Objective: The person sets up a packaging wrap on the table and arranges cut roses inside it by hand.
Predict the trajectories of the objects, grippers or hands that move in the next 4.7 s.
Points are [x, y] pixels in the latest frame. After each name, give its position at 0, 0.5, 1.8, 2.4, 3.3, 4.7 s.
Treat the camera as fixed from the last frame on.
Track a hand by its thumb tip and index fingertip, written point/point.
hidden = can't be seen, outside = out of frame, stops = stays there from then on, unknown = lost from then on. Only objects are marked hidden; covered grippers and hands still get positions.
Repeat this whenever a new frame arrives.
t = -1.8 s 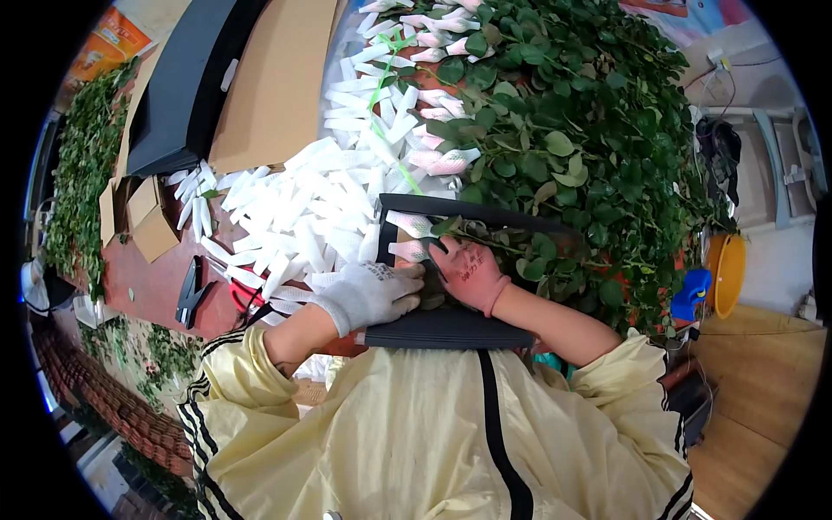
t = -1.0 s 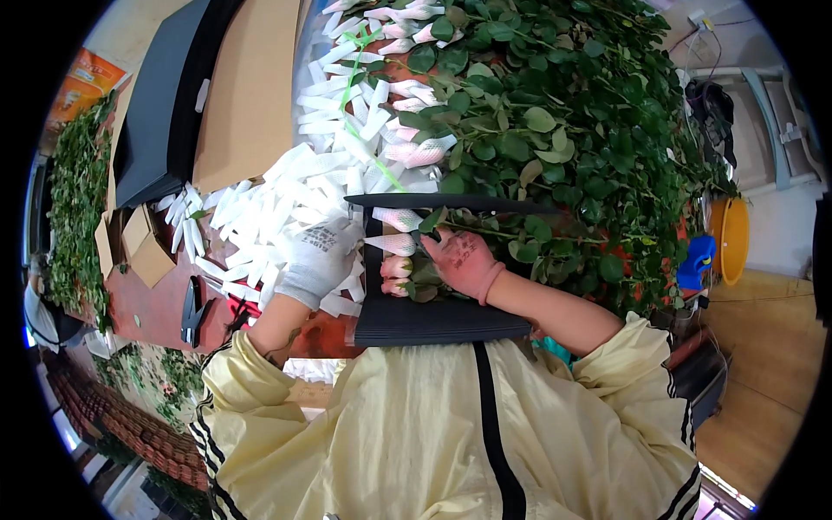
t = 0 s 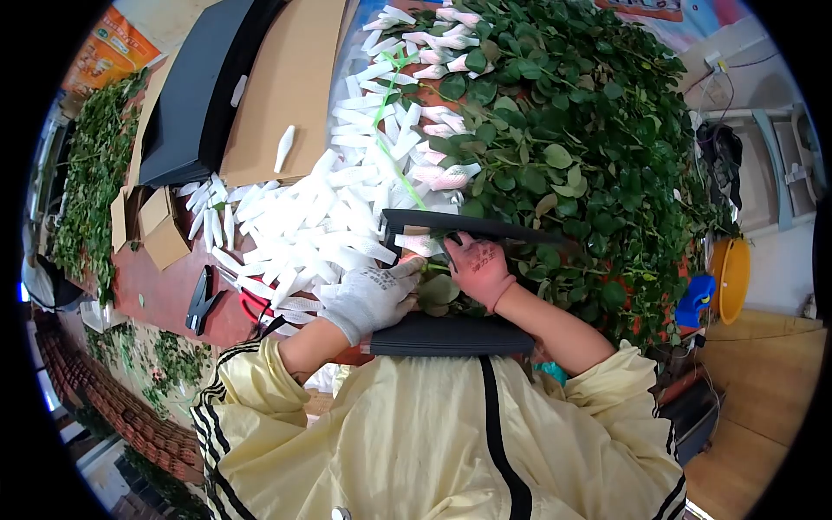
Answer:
long-stemmed pink rose: hidden hidden hidden [493, 161] [625, 197] [502, 287]
white foam net sleeve: [285, 147] [256, 154] stops
white foam net sleeve: hidden hidden hidden hidden [502, 157] [428, 281]
left hand: [414, 301]/[413, 280] [386, 251]/[389, 231] [413, 275]/[421, 252] [418, 278]/[428, 247] [433, 299]/[439, 241] [387, 334]/[387, 298]
right hand: [453, 259]/[448, 242] [454, 261]/[445, 243] [482, 289]/[468, 253] [494, 157]/[486, 149] [640, 226]/[649, 185] [514, 321]/[506, 263]

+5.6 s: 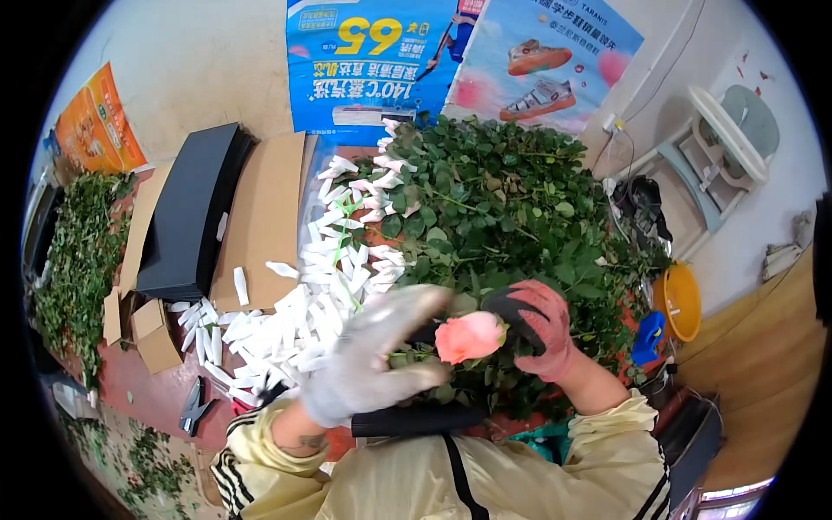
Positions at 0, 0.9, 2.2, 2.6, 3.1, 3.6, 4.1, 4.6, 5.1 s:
long-stemmed pink rose: [494, 335] [631, 317] [573, 399] [784, 247] [684, 201] [769, 206] [701, 308] [404, 359] [390, 349]
white foam net sleeve: [282, 269] [275, 286] stops
left hand: [433, 366]/[432, 294] [510, 383]/[517, 302] [555, 418]/[583, 368] [394, 379]/[410, 346] [369, 392]/[376, 375] [358, 378]/[365, 365] [380, 383]/[389, 363] [398, 396]/[388, 361] [391, 402]/[389, 368]
right hand: [507, 359]/[501, 311] [646, 339]/[662, 300] [550, 388]/[559, 347] unknown

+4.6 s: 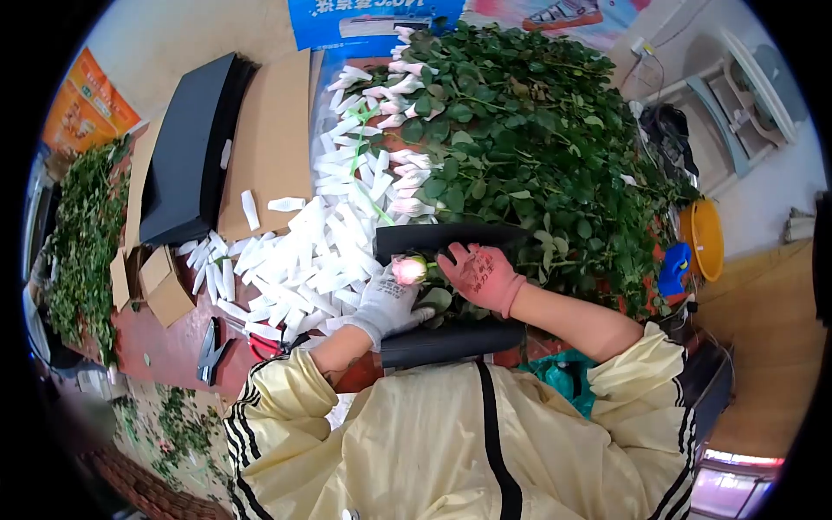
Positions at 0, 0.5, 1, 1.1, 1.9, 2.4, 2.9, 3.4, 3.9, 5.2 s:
long-stemmed pink rose: [435, 270] [418, 261] stops
left hand: [429, 312]/[417, 274] [421, 320]/[417, 282] [421, 324]/[418, 285] [420, 324]/[418, 285] [401, 310]/[404, 276] [401, 299]/[401, 291] [406, 294]/[409, 287] [406, 296]/[407, 286] [410, 309]/[405, 291] [392, 311]/[398, 293]
right hand: [459, 279]/[441, 257] [438, 271]/[416, 260] [435, 273]/[421, 266] [435, 274]/[422, 266] [449, 305]/[447, 292] [435, 307]/[436, 302] [433, 315]/[434, 302] [430, 323]/[432, 307] [433, 328]/[434, 315] [431, 288]/[432, 273]

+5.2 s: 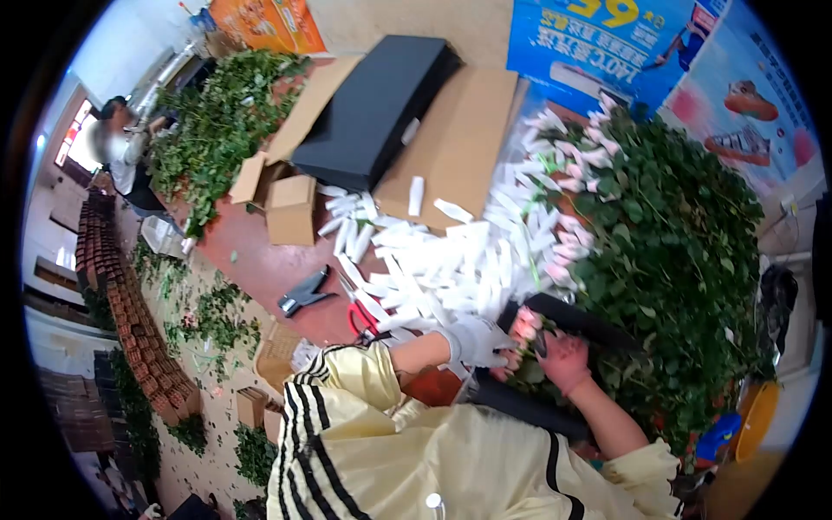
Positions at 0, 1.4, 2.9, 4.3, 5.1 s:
black corrugated wrapping sheet: [546, 367] [569, 324] [573, 333] [563, 330] [566, 332]
small brown cardboard piece: [291, 194] [291, 194] [295, 208] [544, 354] [539, 356]
left hand: [503, 358]/[514, 344] [514, 336]/[506, 319] [324, 239]/[294, 210] [508, 362]/[515, 349] [500, 357]/[481, 357]
right hand: [538, 353]/[546, 340] [621, 377]/[635, 345] [524, 387]/[527, 358] [530, 379]/[536, 342] [548, 359]/[546, 344]

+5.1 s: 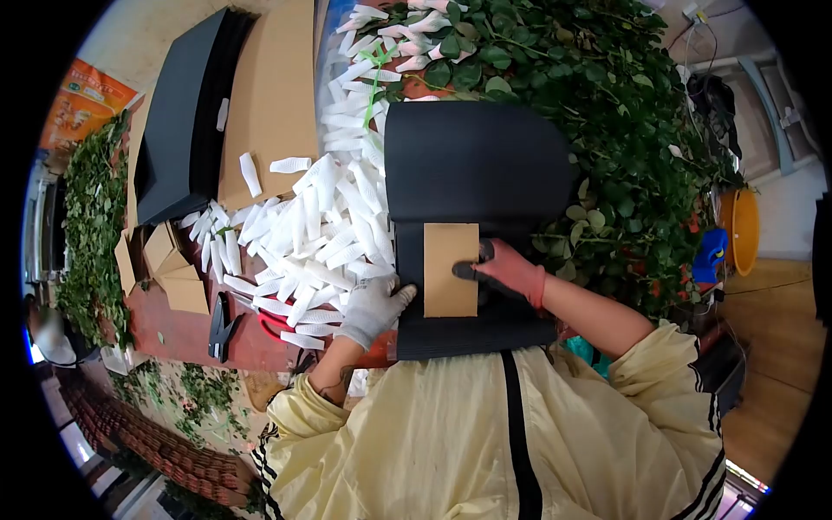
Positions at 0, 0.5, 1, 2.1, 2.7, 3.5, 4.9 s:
bunch of leafy roses with netted buds: hidden hidden hidden hidden [559, 121] [526, 125] [547, 74]
left hand: [412, 290]/[394, 299] [412, 289]/[394, 299] [412, 290]/[397, 300] [341, 296]/[337, 278] [444, 302]/[457, 270] [447, 305]/[451, 275] [449, 306]/[448, 274]
right hand: [465, 267]/[455, 251] [459, 262]/[469, 262] [457, 262]/[466, 253] [455, 275]/[468, 263] [496, 273]/[487, 259] [514, 149]/[510, 116] [550, 75]/[548, 54]

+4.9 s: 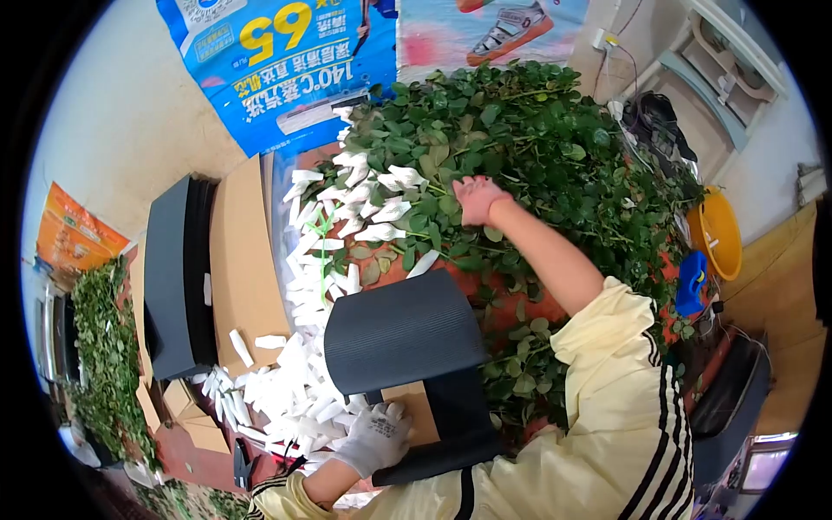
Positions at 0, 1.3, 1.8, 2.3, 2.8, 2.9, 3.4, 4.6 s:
bunch of leafy roses with netted buds: [462, 208] [775, 148] [430, 214] [415, 237] [431, 244] [419, 241] [421, 240] [452, 219]
leafy rose with netted bud: hidden hidden hidden hidden [495, 111] [583, 54] [606, 3] [686, 99]
left hand: [409, 444]/[406, 418] [417, 418]/[418, 390] [393, 237]/[399, 202] [400, 278]/[403, 257] [370, 234]/[361, 213] [352, 231]/[347, 213] [346, 228]/[350, 213] [388, 220]/[397, 200]
right hand: [464, 209]/[459, 185] [777, 123]/[780, 114] [430, 207]/[409, 166] [444, 249]/[436, 200] [539, 146]/[532, 105] [599, 88]/[607, 49] [642, 53]/[645, 2] [733, 62]/[739, 48]

